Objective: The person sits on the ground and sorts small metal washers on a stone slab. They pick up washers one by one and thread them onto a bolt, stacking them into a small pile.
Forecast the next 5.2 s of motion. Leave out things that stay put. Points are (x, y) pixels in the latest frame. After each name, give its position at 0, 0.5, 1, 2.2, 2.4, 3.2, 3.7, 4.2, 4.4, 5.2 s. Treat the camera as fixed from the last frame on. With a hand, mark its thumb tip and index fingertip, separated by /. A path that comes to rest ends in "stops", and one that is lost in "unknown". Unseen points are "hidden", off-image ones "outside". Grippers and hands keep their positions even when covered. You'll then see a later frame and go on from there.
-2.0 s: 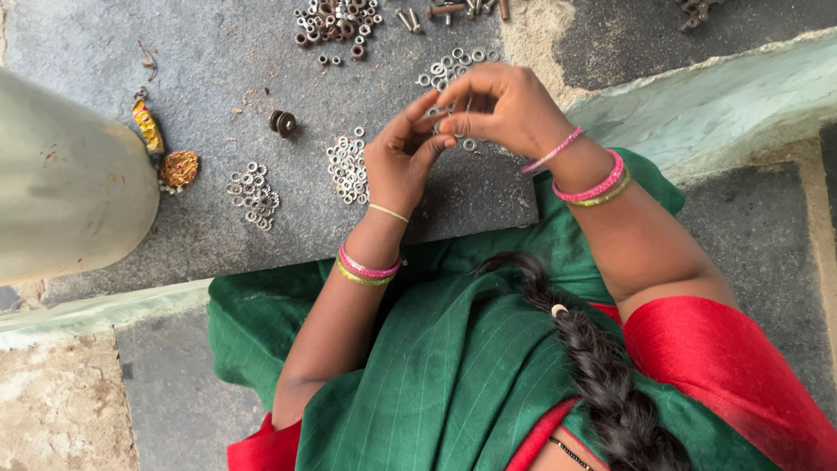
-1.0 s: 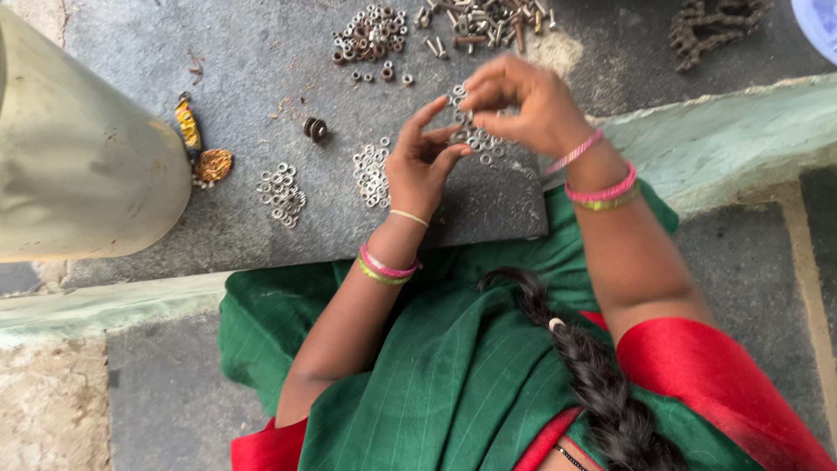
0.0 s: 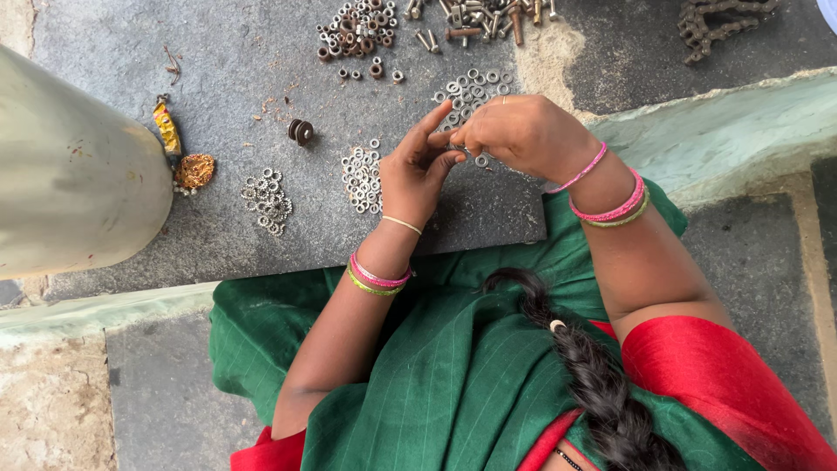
silver bolt with washer stack: (458, 147) (454, 144) (455, 141) (458, 138) (459, 138) (460, 139) (455, 133) (449, 132) (440, 126) (373, 116)
silver bolt with washers: (422, 41) (422, 41) (422, 41) (422, 41) (422, 41) (422, 41) (422, 41) (422, 41) (422, 41) (432, 93)
bolt with large dark washers: (301, 131) (301, 131) (301, 131) (301, 131) (301, 131) (301, 131) (301, 131) (301, 131) (301, 131) (286, 116)
left hand: (460, 156)/(445, 104) (459, 151)/(444, 106) (460, 150)/(442, 108) (459, 148)/(439, 114) (459, 149)/(439, 114) (458, 149)/(438, 107) (456, 148)/(438, 114) (447, 146)/(422, 143) (442, 137)/(415, 144) (334, 119)/(333, 113)
right hand: (474, 141)/(478, 146) (454, 155)/(474, 130) (457, 147)/(466, 131) (467, 138)/(465, 126) (462, 141)/(469, 120) (467, 140)/(460, 126) (470, 134)/(474, 113) (460, 124)/(466, 109) (438, 111)/(450, 101) (440, 70)/(442, 65)

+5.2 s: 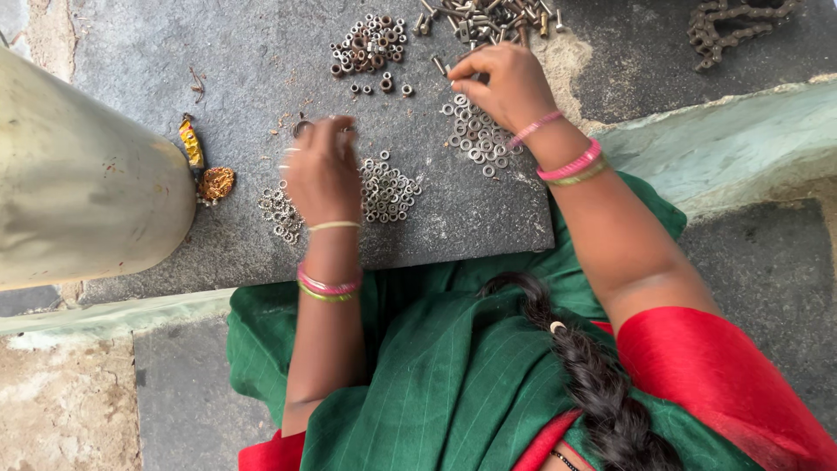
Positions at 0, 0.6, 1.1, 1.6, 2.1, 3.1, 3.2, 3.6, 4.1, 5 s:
silver bolt with washer stack: (386, 129) (342, 124) stops
silver bolt with washers: (446, 106) (450, 138) (458, 140) (460, 141) (463, 140) (459, 145) (461, 143) (460, 144) (455, 142) (441, 134)
left hand: (348, 132)/(348, 125) (452, 147)/(457, 139) (462, 150)/(456, 136) (462, 151)/(452, 142) (462, 153)/(454, 149) (462, 153)/(441, 149) (463, 154)/(441, 148) (462, 152)/(441, 148) (457, 150)/(436, 139) (445, 146)/(439, 119)
right hand: (451, 84)/(453, 78) (470, 134)/(458, 90) (472, 116)/(478, 100) (485, 90)/(474, 99) (461, 118)/(457, 118) (463, 131)/(462, 125) (463, 122)/(461, 120) (471, 137)/(465, 130) (462, 139)/(452, 106) (470, 131)/(471, 117)

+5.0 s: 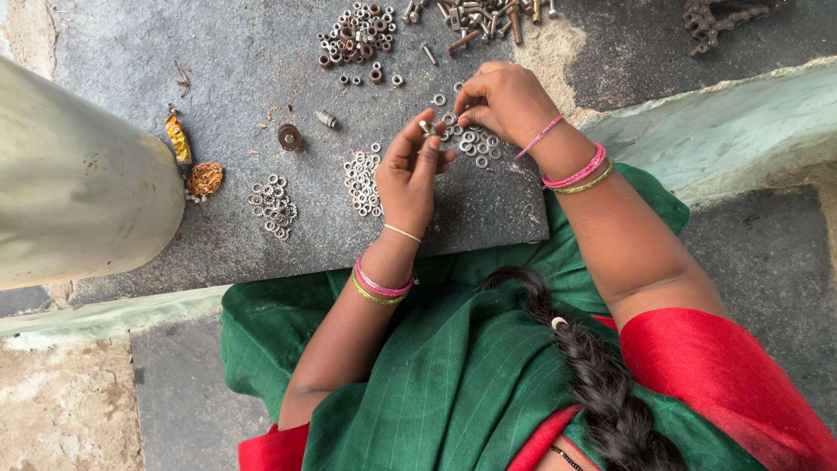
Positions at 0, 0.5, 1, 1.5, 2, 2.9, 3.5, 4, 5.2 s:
silver bolt with washers: (428, 128) (448, 135) (449, 139) (451, 138) (427, 128) (428, 128) (442, 132) (438, 133) (451, 144)
left hand: (434, 139)/(428, 112) (453, 154)/(442, 115) (452, 154)/(438, 112) (455, 156)/(436, 110) (431, 140)/(414, 106) (433, 142)/(416, 109) (444, 149)/(434, 115) (444, 146)/(429, 111) (456, 159)/(449, 131)
right hand: (460, 124)/(461, 109) (457, 117)/(451, 109) (446, 125)/(448, 113) (455, 127)/(452, 123) (442, 143)/(444, 116) (450, 140)/(448, 127) (457, 121)/(453, 112) (441, 136)/(442, 121) (414, 91)/(417, 85)

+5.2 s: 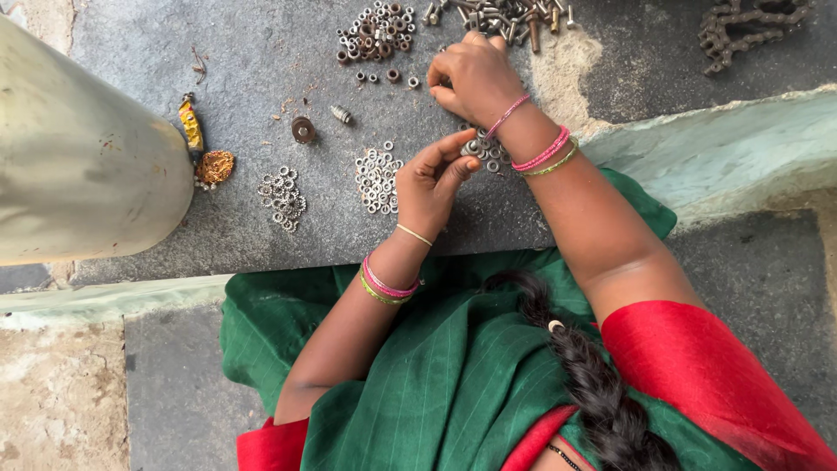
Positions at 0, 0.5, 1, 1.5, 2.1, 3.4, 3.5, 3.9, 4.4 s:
right hand: (435, 94)/(438, 87) (475, 140)/(458, 137) (479, 145)/(462, 139) (475, 145)/(468, 120) (473, 139)/(473, 121) (473, 140)/(473, 127) (467, 148)/(476, 129) (474, 150)/(462, 132) (468, 141)/(464, 120)

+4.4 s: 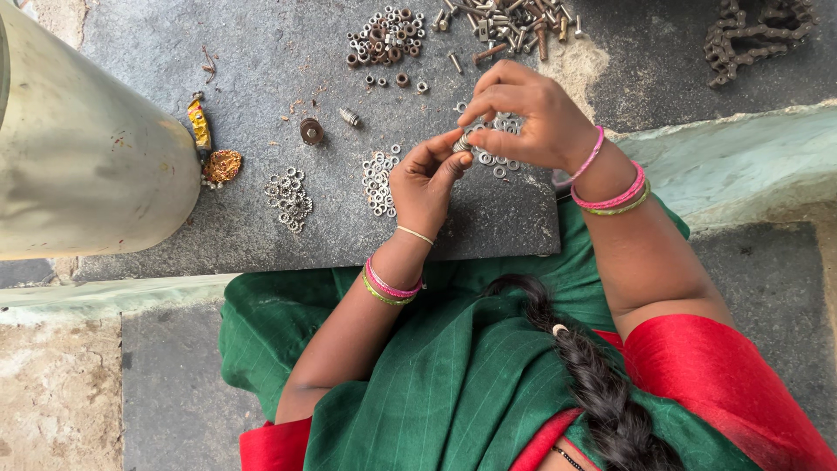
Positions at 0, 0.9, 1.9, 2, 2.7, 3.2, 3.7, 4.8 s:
silver bolt with washers: (464, 143) (466, 145) (343, 123) (339, 123) (346, 120) stops
slim silver bolt: (455, 63) (455, 63) (448, 63) (448, 63) (477, 150) (468, 142) (467, 140) (484, 145)
left hand: (466, 156)/(459, 134) (470, 159)/(461, 138) (352, 128)/(339, 122) (339, 130)/(328, 121) (470, 159)/(471, 145) (463, 150)/(462, 141) (464, 150)/(461, 140) (477, 155)/(474, 146)
right hand: (471, 143)/(468, 122) (474, 150)/(472, 130) (478, 87)/(446, 64) (466, 92)/(444, 71) (489, 148)/(485, 111) (496, 146)/(495, 100) (486, 136)/(485, 119) (493, 138)/(485, 130)

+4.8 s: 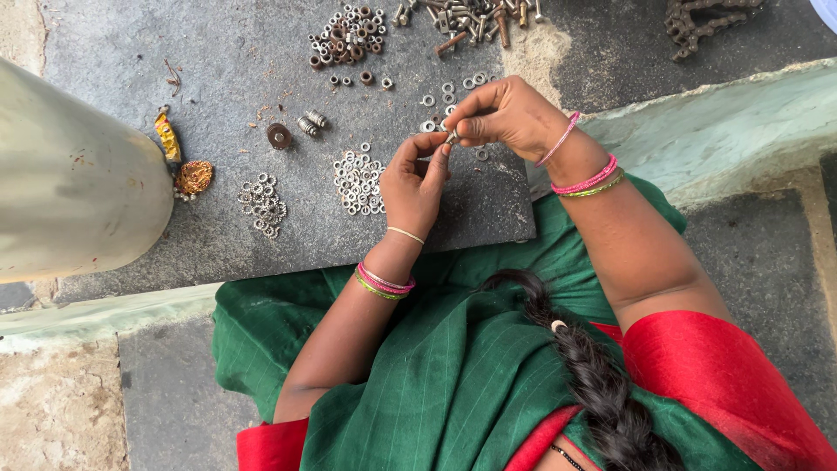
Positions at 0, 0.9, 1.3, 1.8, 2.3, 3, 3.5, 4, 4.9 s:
left hand: (446, 148)/(443, 140) (435, 144)/(431, 125) (433, 144)/(430, 128) (443, 148)/(440, 131) (441, 148)/(437, 129) (443, 149)/(440, 132) (446, 152)/(442, 132) (446, 149)/(439, 126) (457, 154)/(445, 130)
right hand: (461, 130)/(453, 123) (458, 130)/(458, 98) (459, 128)/(466, 110) (457, 134)/(455, 124) (458, 122)/(449, 110) (458, 115)/(452, 101) (454, 139)/(446, 130) (469, 139)/(471, 102) (469, 115)/(465, 104)

